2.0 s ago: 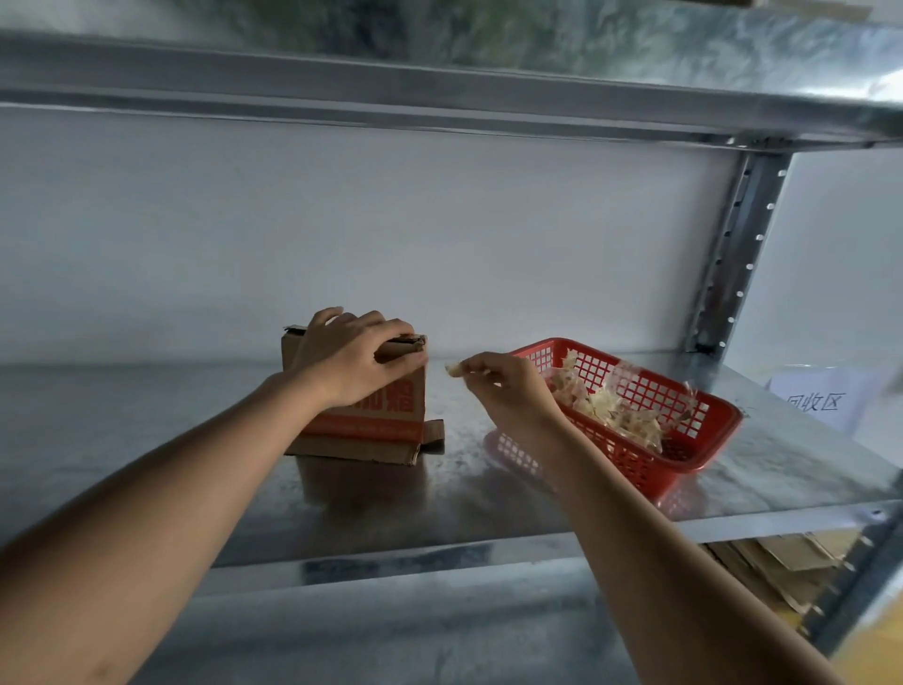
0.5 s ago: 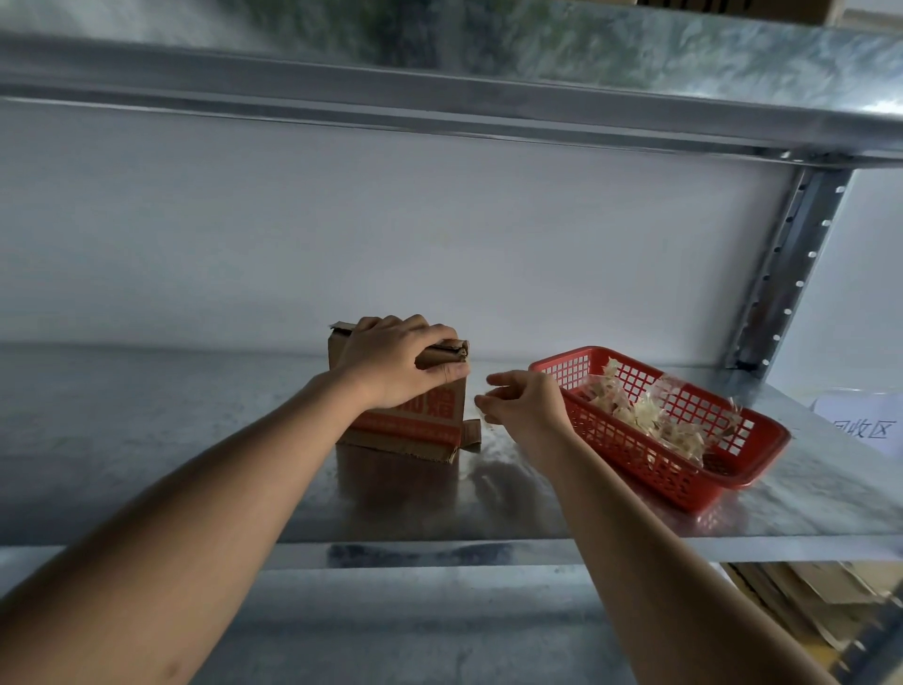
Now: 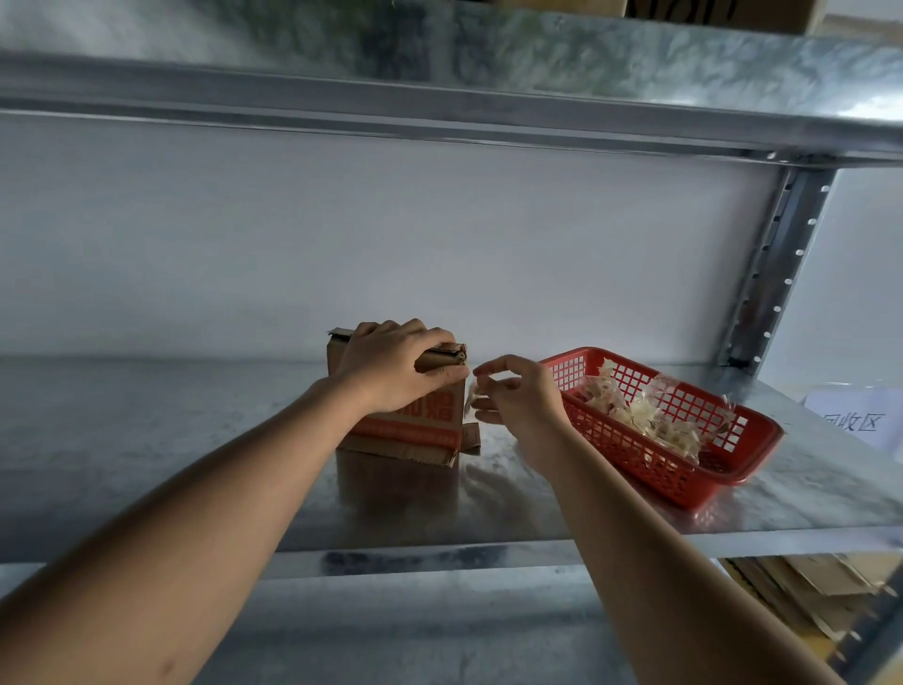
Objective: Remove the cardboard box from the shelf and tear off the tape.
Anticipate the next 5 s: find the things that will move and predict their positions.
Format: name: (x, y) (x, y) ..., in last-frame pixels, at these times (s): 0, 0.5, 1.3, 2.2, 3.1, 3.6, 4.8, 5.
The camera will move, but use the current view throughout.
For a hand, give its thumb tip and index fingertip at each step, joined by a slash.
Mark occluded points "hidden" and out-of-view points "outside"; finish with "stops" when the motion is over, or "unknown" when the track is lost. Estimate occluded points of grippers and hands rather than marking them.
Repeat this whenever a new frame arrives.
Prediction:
small cardboard box with red print: (401, 401) (438, 397) (439, 397) (434, 401) (414, 403) (400, 402) (389, 374) (384, 371)
strip of clear tape: (470, 393) (559, 348) hidden hidden hidden hidden hidden hidden
left hand: (466, 364)/(453, 343) (509, 359)/(487, 346) (508, 363)/(488, 343) (461, 381)/(411, 319) (431, 390)/(385, 341) (359, 338)/(353, 365) (306, 345)/(308, 319) (302, 346)/(323, 308)
right hand: (483, 383)/(478, 379) (548, 317)/(556, 312) (573, 341)/(556, 327) (486, 336)/(492, 352) (496, 354)/(454, 358) (426, 374)/(449, 346) (445, 373)/(449, 362) (431, 423)/(431, 354)

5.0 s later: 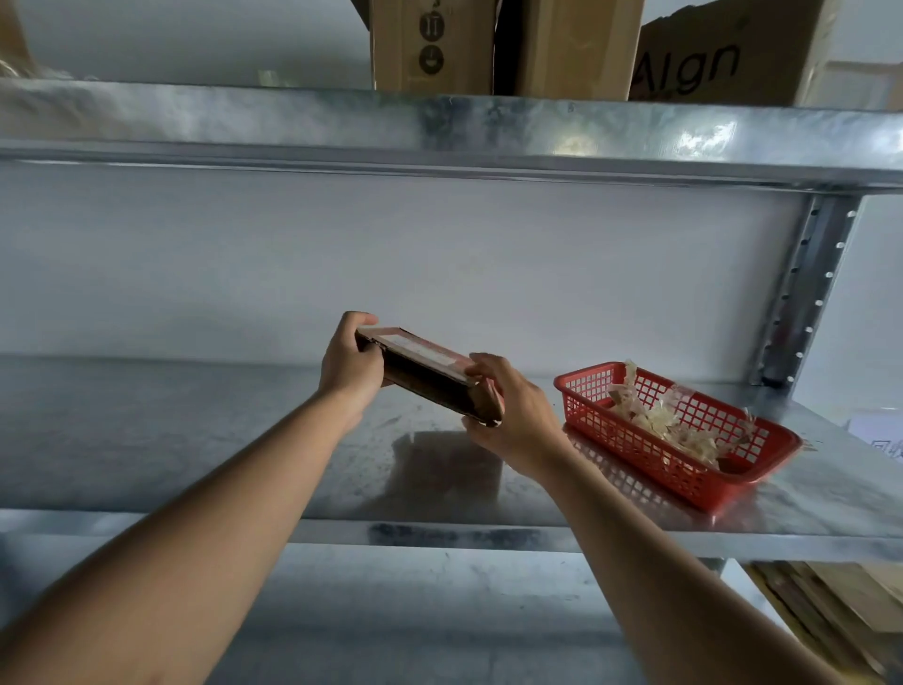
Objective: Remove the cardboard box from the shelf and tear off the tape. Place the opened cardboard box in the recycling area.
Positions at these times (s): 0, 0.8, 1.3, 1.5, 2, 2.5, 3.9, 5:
small cardboard box with red print: (429, 374) (441, 391) (450, 441) (458, 493) outside outside outside outside
left hand: (362, 351)/(380, 320) (403, 338)/(389, 315) (418, 412)/(416, 384) (417, 448)/(424, 414) (594, 589)/(604, 529) outside outside (897, 593)/(870, 562)
right hand: (468, 420)/(469, 360) (489, 378)/(505, 338) (486, 428)/(519, 399) (511, 492)/(538, 451) outside/(828, 682) outside outside outside

